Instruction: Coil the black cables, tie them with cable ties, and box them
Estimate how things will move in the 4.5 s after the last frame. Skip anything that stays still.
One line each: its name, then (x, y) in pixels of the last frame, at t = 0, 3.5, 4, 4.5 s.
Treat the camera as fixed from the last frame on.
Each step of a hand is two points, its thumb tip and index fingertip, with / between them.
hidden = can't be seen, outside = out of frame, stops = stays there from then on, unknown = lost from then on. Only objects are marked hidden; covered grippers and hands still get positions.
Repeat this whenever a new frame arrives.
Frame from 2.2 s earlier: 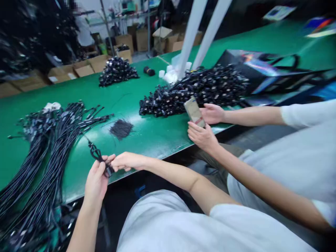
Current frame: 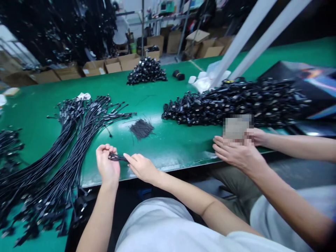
right hand: (130, 165)/(125, 155) (90, 166)/(86, 157) unknown

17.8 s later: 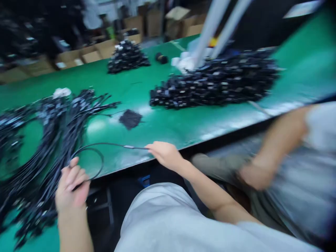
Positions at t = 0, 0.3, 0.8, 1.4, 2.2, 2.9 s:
black cable: (99, 147) (99, 154) (110, 158) (110, 155) (128, 159) (125, 162)
left hand: (69, 162)/(75, 156) (81, 161)/(90, 156) (110, 163)/(119, 160) (106, 158)/(117, 171) (126, 161)/(132, 156) (126, 162)/(131, 165)
right hand: (148, 150)/(144, 148) (135, 182)/(138, 179) (117, 157)/(122, 161) (116, 147)/(120, 151) (116, 142)/(120, 145) (113, 143)/(118, 146)

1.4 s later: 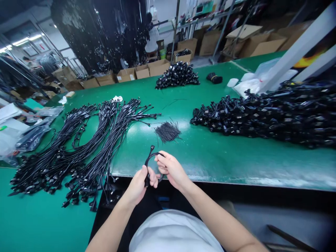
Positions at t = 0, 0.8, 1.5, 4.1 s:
black cable: (149, 161) (164, 171) (160, 174) hidden
left hand: (145, 162)/(152, 180) (162, 173)/(166, 170) (162, 174)/(165, 180) unknown

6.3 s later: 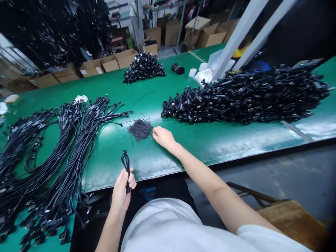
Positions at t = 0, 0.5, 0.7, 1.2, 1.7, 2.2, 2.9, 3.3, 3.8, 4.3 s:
black cable: (127, 170) (127, 171) (129, 172) (128, 163) (133, 180) (123, 163) (129, 178) (124, 181) (132, 155) (209, 89)
black twist tie: hidden (154, 133) (155, 137) (126, 171) hidden hidden hidden hidden (133, 156) hidden
left hand: (129, 169)/(132, 170) (130, 171)/(130, 175) (129, 173)/(133, 168) (128, 170)/(129, 159) (133, 181)/(131, 184) (126, 168)/(128, 169) (120, 171)/(128, 168) (121, 168)/(133, 164) (137, 156)/(136, 152) (133, 165)/(134, 161)
right hand: (154, 133)/(153, 134) (158, 134)/(158, 135) (157, 140)/(155, 140) (131, 178)/(130, 176) (136, 182)/(133, 178) (125, 167)/(129, 169) (125, 177)/(132, 177) (127, 179)/(132, 182) (140, 170)/(140, 160) (213, 88)/(208, 88)

